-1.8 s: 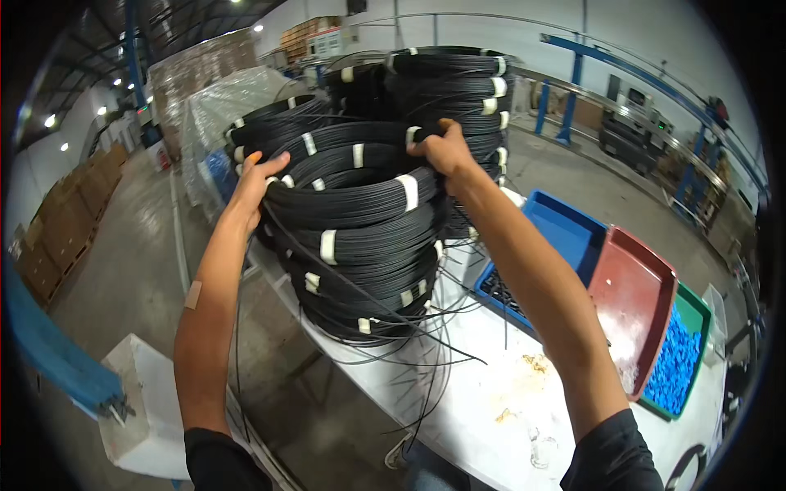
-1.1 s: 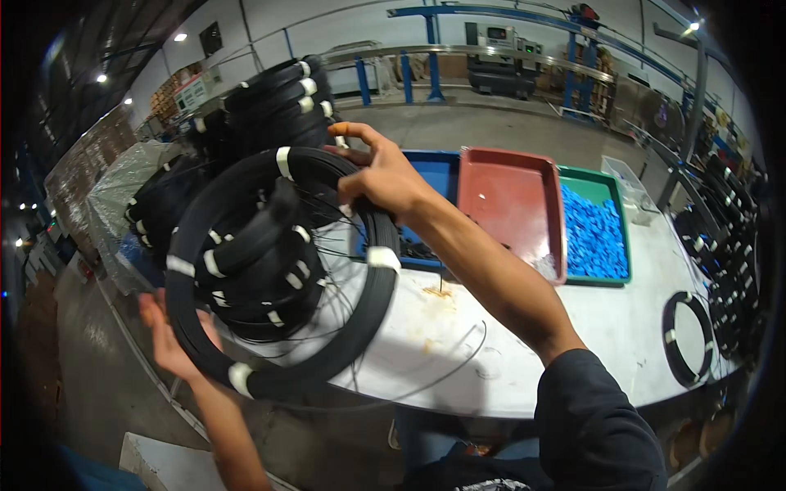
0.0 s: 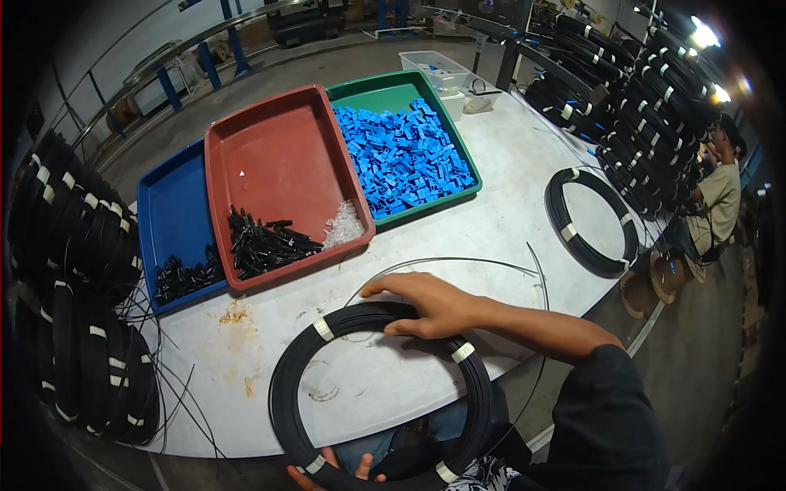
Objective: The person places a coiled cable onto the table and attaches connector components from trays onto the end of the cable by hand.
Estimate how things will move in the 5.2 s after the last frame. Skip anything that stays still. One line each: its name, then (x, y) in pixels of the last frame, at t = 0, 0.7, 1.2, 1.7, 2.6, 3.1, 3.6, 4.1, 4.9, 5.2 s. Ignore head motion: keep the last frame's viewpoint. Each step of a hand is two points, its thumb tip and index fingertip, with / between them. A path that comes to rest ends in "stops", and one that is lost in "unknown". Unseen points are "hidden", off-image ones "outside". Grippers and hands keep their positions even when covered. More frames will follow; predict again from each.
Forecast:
taped black cable coil: (381, 399) (409, 377) (388, 412) (371, 410) (350, 373) (365, 389) (384, 393) (383, 393) stops
short black connector boot: hidden hidden hidden hidden hidden (193, 256) (276, 254) (308, 268) (327, 281) (329, 282)
left hand: (318, 464)/(302, 456) (310, 388)/(269, 339) (313, 420)/(308, 383) (308, 442)/(289, 412) (200, 272)/(203, 257) (196, 259)/(195, 253) (298, 242)/(298, 229) (306, 274)/(301, 264) (326, 291)/(321, 280) (322, 289)/(309, 267)
right hand: (396, 331)/(371, 292) (562, 265)/(562, 250) (402, 208)/(404, 216) (289, 333)/(290, 325) (303, 332)/(290, 323) (302, 330)/(291, 326) (345, 270)/(351, 267) (349, 264)/(358, 262) (352, 275)/(355, 271) (347, 277)/(353, 271)

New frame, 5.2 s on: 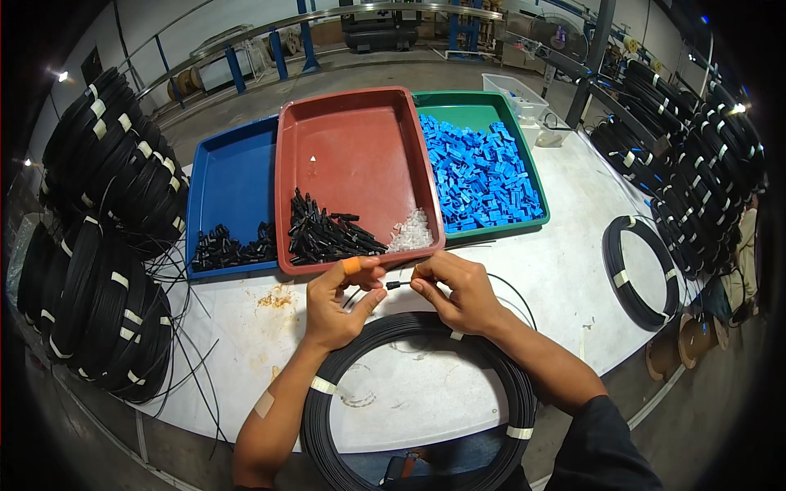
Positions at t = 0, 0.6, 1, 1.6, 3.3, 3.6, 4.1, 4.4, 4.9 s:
taped black cable coil: (418, 406) (417, 409) (417, 405) (414, 372) (419, 407) stops
long black connector body: hidden hidden hidden hidden (378, 276) (373, 282) (375, 274) (371, 284) (392, 289)
left hand: (384, 291)/(375, 266) (386, 298)/(377, 273) (387, 303)/(373, 283) (347, 210)/(350, 196) (396, 282)/(391, 264) (391, 285)/(387, 270) (378, 275)/(375, 259) (371, 271)/(371, 261) (387, 288)/(382, 252)
right hand: (413, 284)/(420, 279) (404, 293)/(404, 285) (412, 301)/(407, 292) (413, 321)/(408, 308) (417, 296)/(413, 287) (420, 296)/(413, 287) unknown

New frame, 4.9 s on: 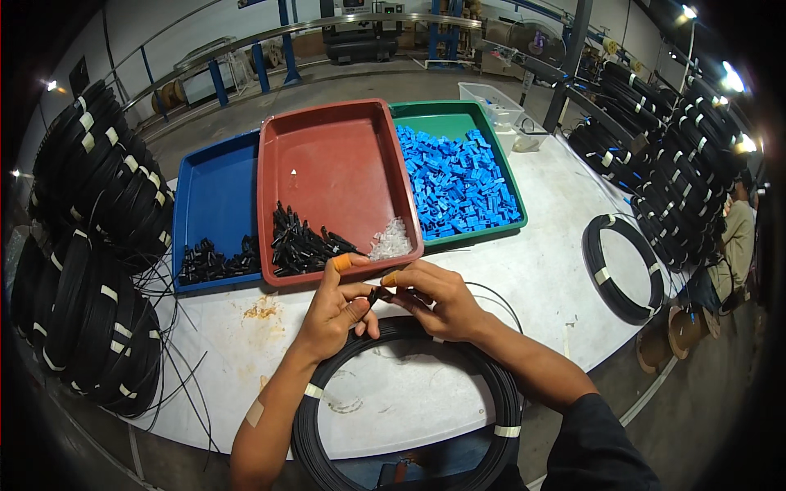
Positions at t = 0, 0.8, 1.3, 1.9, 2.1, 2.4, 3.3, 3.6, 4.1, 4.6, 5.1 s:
long black connector body: (373, 296) (369, 293) (367, 296) (379, 302) (379, 304) (384, 308) (360, 303) (345, 291) (364, 299) stops
left hand: (368, 295)/(362, 260) (377, 301)/(362, 273) (375, 301)/(370, 288) (385, 306)/(377, 295) (386, 309)/(378, 297) (387, 312)/(380, 304) (353, 294)/(355, 301) (348, 288)/(346, 292) (369, 298)/(359, 294) (373, 304)/(368, 296) (362, 309)/(362, 297)
right hand: (396, 299)/(387, 283) (395, 300)/(390, 289) (397, 299)/(397, 292) (393, 301)/(391, 298) (393, 303)/(392, 302) (392, 308)/(395, 311) (367, 305)/(374, 311) (382, 309)/(382, 286) (390, 303)/(388, 296) (397, 304)/(394, 300) (394, 305)/(395, 297)

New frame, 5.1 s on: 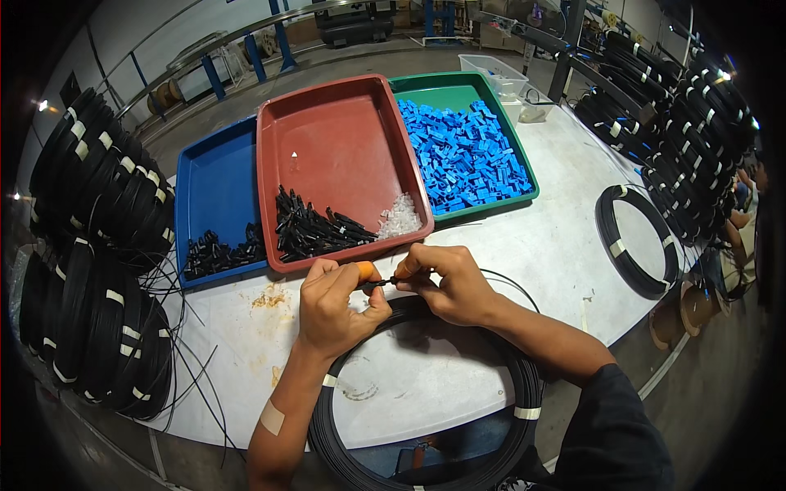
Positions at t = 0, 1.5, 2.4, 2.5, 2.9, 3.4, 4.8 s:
left hand: (372, 291)/(371, 279) (381, 284)/(377, 276) (373, 279)/(380, 284) (370, 280)/(378, 284) (372, 286)/(384, 286) (373, 289)/(382, 290) (366, 285)/(376, 285)

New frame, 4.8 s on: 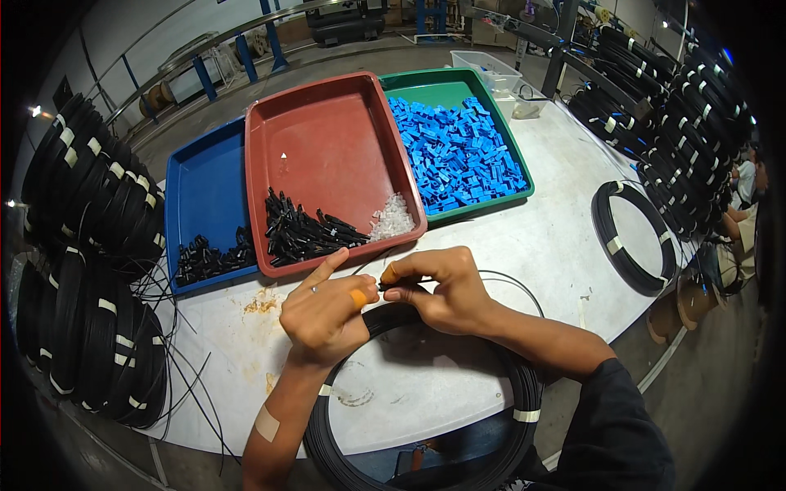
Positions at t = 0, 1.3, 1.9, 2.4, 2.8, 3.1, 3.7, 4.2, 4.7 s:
taped black cable coil: (421, 400) (420, 398) (422, 397) (417, 383) (418, 379) (420, 379) (420, 393) (422, 401) (417, 401)
long black connector body: (381, 287) (373, 288) (369, 290) (384, 306) (376, 306) (376, 306) (377, 303) (380, 270) (381, 275)
small clear plastic cap: hidden hidden hidden hidden hidden hidden hidden (351, 251) (367, 277)
left hand: (359, 288)/(369, 289) (373, 294)/(354, 262) (356, 280)/(334, 241) (369, 216)/(369, 205) (378, 214)/(378, 209) (379, 215)/(378, 211) (374, 207)/(375, 198) (347, 252)/(346, 245) (361, 284)/(359, 272)
right hand: (387, 292)/(387, 282) (426, 292)/(382, 287) (414, 297)/(375, 288) (407, 306)/(393, 295) (407, 307)/(392, 295) (407, 308)/(392, 295) (405, 305)/(392, 295) (409, 276)/(395, 263) (413, 279)/(397, 267)

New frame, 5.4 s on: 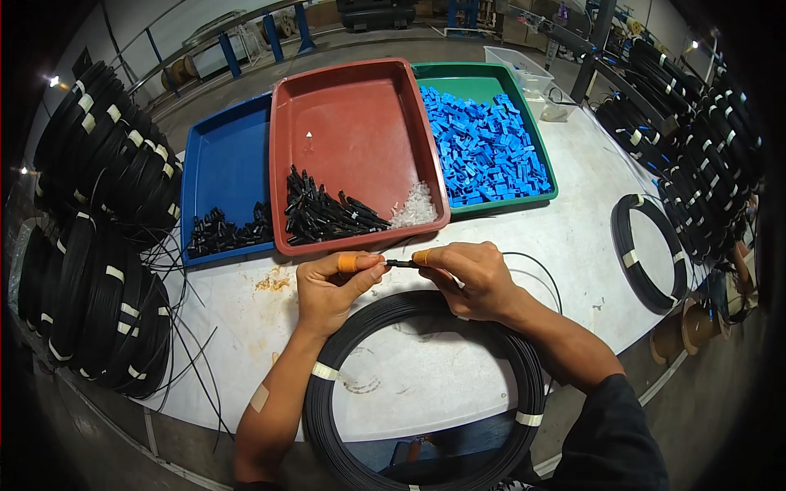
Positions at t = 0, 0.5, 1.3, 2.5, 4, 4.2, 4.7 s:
taped black cable coil: (424, 392) (423, 391) (425, 393) (428, 387) (438, 383) (428, 390) (423, 396)
long black connector body: (398, 263) (400, 270) (398, 272) (389, 286) (388, 287) (398, 268) (400, 266)
small clear plastic cap: (383, 263) (385, 273) (381, 278) (375, 294) hidden (381, 273) (381, 268)
left hand: (378, 272)/(376, 259) (378, 281)/(382, 269) (380, 288)/(378, 259) (371, 289)/(374, 251) (490, 140)/(492, 130) (436, 151)/(437, 140) (364, 254)/(360, 228)
right hand: (429, 271)/(418, 258) (441, 278)/(421, 266) (431, 270)/(417, 262) (416, 281)/(402, 271) (415, 295)/(399, 280) (416, 275)/(405, 264) (419, 273)/(409, 260)

